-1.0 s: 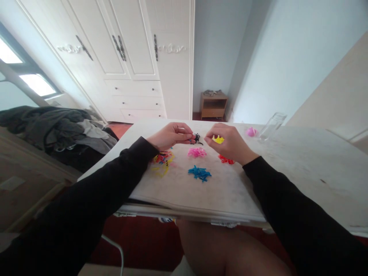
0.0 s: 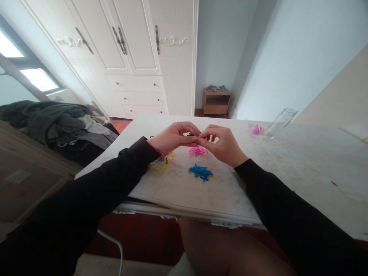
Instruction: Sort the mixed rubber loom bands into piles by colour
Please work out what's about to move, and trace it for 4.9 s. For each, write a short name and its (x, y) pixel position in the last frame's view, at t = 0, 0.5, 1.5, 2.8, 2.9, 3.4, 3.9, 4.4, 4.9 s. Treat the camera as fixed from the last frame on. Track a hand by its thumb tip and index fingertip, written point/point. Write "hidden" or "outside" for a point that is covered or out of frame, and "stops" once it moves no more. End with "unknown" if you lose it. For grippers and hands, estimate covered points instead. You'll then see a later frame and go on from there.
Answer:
red loom band: hidden hidden (199, 139) (199, 137) (200, 138) (206, 138) (229, 150) hidden hidden
blue loom band: hidden (197, 140) (196, 138) (197, 136) (197, 136) (198, 138) (182, 141) (171, 144) hidden
left hand: (201, 141)/(197, 135) (199, 134)/(193, 130) (201, 137)/(193, 128) (199, 139)/(193, 130) (200, 140)/(193, 130) (200, 144)/(195, 134) (187, 131)/(183, 130) (168, 150)/(171, 144) (170, 152)/(170, 149)
right hand: (196, 139)/(198, 143) (205, 143)/(205, 146) (196, 141)/(202, 136) (195, 144)/(202, 144) (196, 141)/(200, 141) (208, 140)/(210, 142) (226, 152)/(231, 151) (228, 141)/(230, 142) (226, 142)/(229, 143)

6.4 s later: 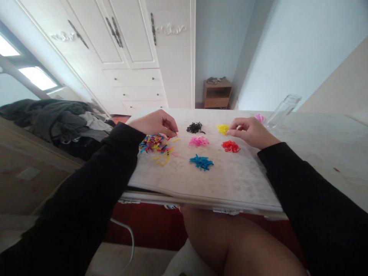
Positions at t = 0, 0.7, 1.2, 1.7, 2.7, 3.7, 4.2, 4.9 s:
blue loom band: hidden (196, 139) (204, 144) hidden hidden hidden hidden hidden
red loom band: hidden (192, 143) (195, 138) (198, 136) (202, 135) (235, 142) hidden hidden
left hand: (176, 139)/(176, 135) (203, 144)/(197, 136) (202, 142)/(195, 134) (201, 140)/(195, 133) (207, 141)/(199, 136) (204, 134)/(193, 130) (207, 139)/(198, 135) (206, 139)/(198, 136)
right hand: (226, 132)/(230, 134) (199, 143)/(202, 144) (208, 145)/(209, 149) (204, 144)/(205, 144) (196, 142)/(201, 143) (231, 144)/(238, 143) (217, 136)/(220, 135) (207, 136)/(205, 138)

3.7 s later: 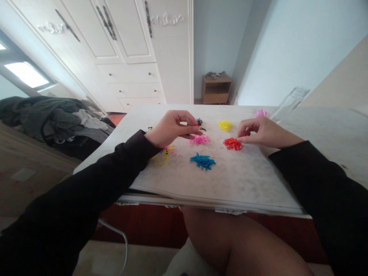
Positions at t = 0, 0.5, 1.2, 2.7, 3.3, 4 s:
pink loom band: hidden hidden (205, 133) (200, 137) (201, 139) (207, 125)
left hand: (205, 131)/(193, 127) (208, 136)/(198, 133) (208, 136)/(199, 133) (207, 137)/(198, 134) (207, 138)/(200, 136) (201, 127)/(192, 124)
right hand: (234, 141)/(240, 140) (219, 133)/(222, 132) (209, 133)/(206, 136) (234, 134)/(239, 137) (203, 142)/(205, 143) (213, 129)/(215, 132)

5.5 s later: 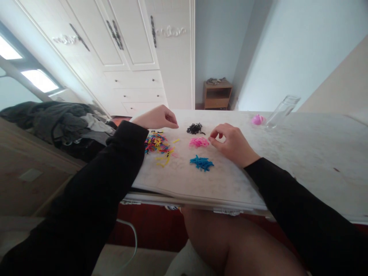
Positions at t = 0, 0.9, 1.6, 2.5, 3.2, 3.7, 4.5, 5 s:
pink loom band: hidden hidden (171, 142) (183, 142) (196, 143) (197, 141) (199, 143) (200, 144)
left hand: (178, 128)/(175, 128) (175, 152)/(171, 150) (169, 146)/(168, 147) (184, 148)/(181, 144) (195, 146)/(193, 142) (197, 148)/(197, 139) (200, 153)/(204, 135) (201, 155)/(205, 137)
right hand: (211, 139)/(213, 141) (213, 139)/(215, 142) (213, 140)/(215, 143) (207, 143)/(207, 145) (200, 151)/(194, 145) (206, 144)/(204, 147) (201, 149)/(194, 146) (202, 145)/(199, 148)

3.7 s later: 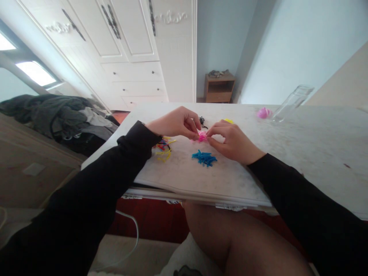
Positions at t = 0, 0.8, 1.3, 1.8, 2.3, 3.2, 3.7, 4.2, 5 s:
pink loom band: (200, 135) (202, 137) (203, 138) (210, 134) hidden hidden hidden hidden hidden
yellow loom band: hidden hidden hidden hidden (204, 132) (207, 130) (227, 115) hidden hidden
black loom band: hidden hidden hidden (204, 125) (204, 126) (196, 122) (202, 121) hidden hidden
left hand: (199, 142)/(199, 133) (203, 147)/(207, 129) (204, 150)/(208, 131) (204, 137)/(205, 125) (205, 131)/(202, 122) (208, 133)/(203, 125) (205, 124)/(200, 120) (190, 118)/(189, 115) (168, 139)/(172, 134)
right hand: (209, 138)/(207, 141) (204, 144)/(197, 141) (205, 139)/(202, 142) (213, 133)/(212, 136) (208, 134)/(209, 136) (208, 133)/(210, 138) (229, 119)/(230, 124) (235, 125)/(237, 127) (236, 123)/(238, 124)

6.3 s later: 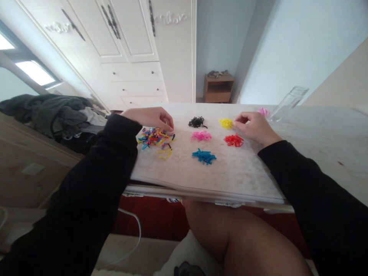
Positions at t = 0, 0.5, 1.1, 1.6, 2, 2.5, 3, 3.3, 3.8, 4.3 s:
black loom band: hidden hidden (169, 130) (172, 126) (191, 128) (211, 146) (196, 118) hidden hidden hidden
left hand: (172, 134)/(170, 133) (172, 140)/(173, 138) (168, 134)/(167, 133) (171, 131)/(171, 129) (192, 132)/(190, 129) (214, 152)/(210, 148) (199, 118)/(195, 117) (194, 116)/(189, 114) (188, 114)/(185, 114) (172, 132)/(167, 132)

